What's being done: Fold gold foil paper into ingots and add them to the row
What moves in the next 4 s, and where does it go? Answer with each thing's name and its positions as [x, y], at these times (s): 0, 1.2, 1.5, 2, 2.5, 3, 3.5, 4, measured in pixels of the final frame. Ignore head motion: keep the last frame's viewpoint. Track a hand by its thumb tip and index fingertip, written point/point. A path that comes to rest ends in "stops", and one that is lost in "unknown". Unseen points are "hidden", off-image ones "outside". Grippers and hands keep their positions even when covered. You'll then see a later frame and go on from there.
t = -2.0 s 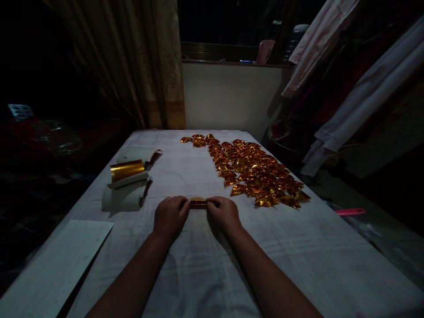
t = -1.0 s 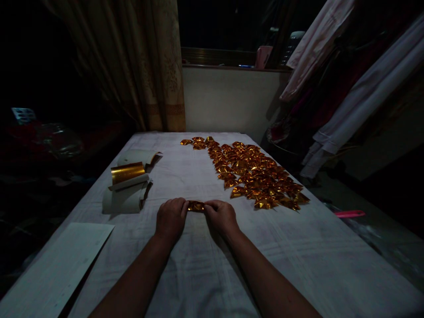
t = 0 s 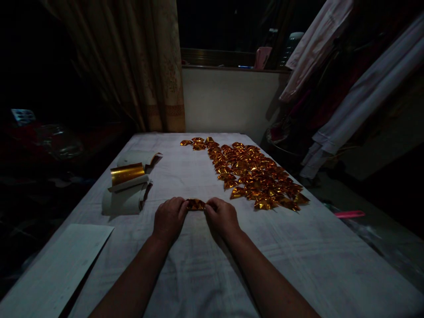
gold foil ingot: [195, 205] [197, 147] stops
gold foil sheet with white back: [128, 174] [128, 174] [128, 174] [128, 174] [128, 174] [128, 174] [126, 174] [154, 188]
left hand: [186, 203]/[185, 208] [162, 172]/[170, 186] [163, 171]/[170, 186] [164, 172]/[171, 187] [164, 173]/[171, 185] [175, 185]/[174, 196] [130, 186]/[127, 181] [144, 190]/[146, 192]
right hand: [207, 206]/[204, 207] [191, 143]/[193, 146] [192, 142]/[193, 144] [190, 144]/[192, 147] [187, 174]/[185, 175] [199, 202]/[194, 203] [197, 202]/[193, 202] [201, 200]/[195, 193]

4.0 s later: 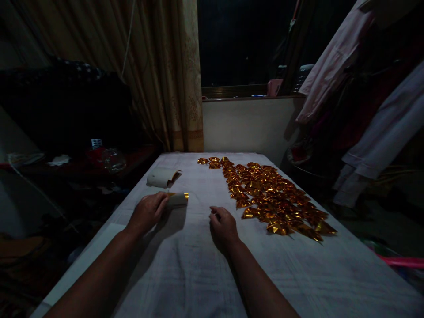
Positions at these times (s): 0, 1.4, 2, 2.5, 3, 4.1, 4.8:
gold foil sheet with white back: [174, 200] [206, 239] [207, 240] [205, 240] [208, 221] [204, 209] [204, 208]
left hand: [167, 200]/[168, 202] [202, 227]/[203, 221] [204, 239]/[204, 220] [204, 238]/[204, 220] [209, 224]/[208, 210] [194, 197]/[201, 204] [198, 206]/[200, 198]
right hand: [214, 216]/[209, 208] [219, 223]/[212, 219] [222, 261]/[212, 241] [214, 258]/[210, 244] [213, 235]/[209, 228] [214, 204]/[211, 205] [211, 202]/[210, 200]

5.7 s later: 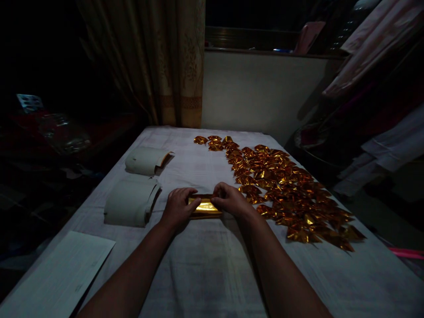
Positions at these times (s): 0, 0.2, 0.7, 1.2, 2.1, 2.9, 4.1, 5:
left hand: [197, 199]/[197, 192] [195, 197]/[195, 195] [195, 196]/[195, 195] [195, 196]/[196, 197] [199, 205]/[203, 201] [200, 207]/[204, 201] [213, 213]/[206, 202] [195, 218]/[200, 201]
right hand: [213, 200]/[213, 196] [214, 199]/[213, 191] [214, 195]/[216, 200] [214, 194]/[215, 200] [213, 195]/[216, 197] [208, 209]/[209, 207] [219, 214]/[216, 213] [220, 214]/[216, 215]

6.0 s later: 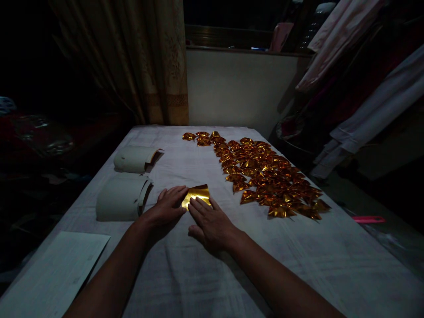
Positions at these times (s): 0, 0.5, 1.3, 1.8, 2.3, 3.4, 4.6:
left hand: [182, 208]/[188, 190] [189, 203]/[195, 193] [199, 222]/[201, 207] [197, 209]/[200, 202] [195, 202]/[195, 189] [186, 204]/[187, 190] [194, 208]/[195, 201]
right hand: [187, 229]/[186, 207] [203, 225]/[206, 204] [205, 227]/[205, 206] [205, 227]/[205, 205] [206, 227]/[208, 204] [206, 200]/[206, 187] [209, 211]/[204, 205]

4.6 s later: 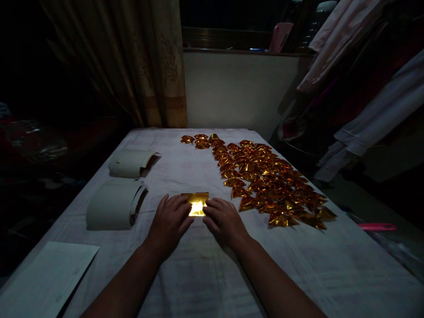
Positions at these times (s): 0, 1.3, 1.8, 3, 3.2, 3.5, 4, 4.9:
left hand: [189, 216]/[191, 208] [183, 206]/[182, 211] [183, 208]/[180, 214] [183, 207]/[180, 213] [182, 207]/[184, 205] [194, 216]/[202, 211] [172, 217]/[189, 213] [173, 221]/[187, 213]
right hand: [205, 219]/[201, 212] [210, 207]/[208, 209] [210, 205]/[210, 210] [210, 206]/[211, 210] [211, 206]/[208, 205] [210, 206]/[206, 205] [210, 205]/[207, 206] [193, 228]/[196, 208]

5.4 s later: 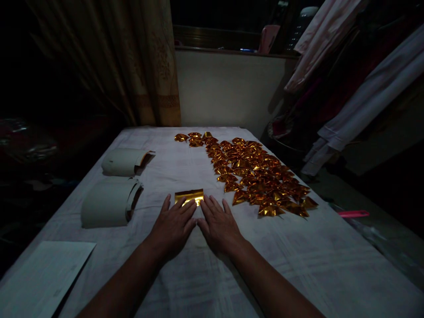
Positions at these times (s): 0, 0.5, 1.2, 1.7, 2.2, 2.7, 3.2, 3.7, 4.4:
gold foil sheet with white back: [190, 198] [189, 199] [190, 198] [184, 201] [189, 222] [189, 223] [191, 209] [191, 207] [190, 206]
left hand: [194, 219]/[198, 206] [173, 217]/[178, 209] [180, 206]/[178, 204] [176, 194]/[172, 193] [183, 207]/[184, 188] [186, 205]/[189, 188] [195, 225]/[191, 221] unknown
right hand: [198, 219]/[199, 202] [198, 219]/[200, 202] [198, 219]/[199, 201] [212, 204]/[211, 188] [208, 206]/[205, 200] [205, 214]/[197, 212] [204, 219]/[200, 215] [207, 219]/[199, 215] [204, 211]/[206, 214]

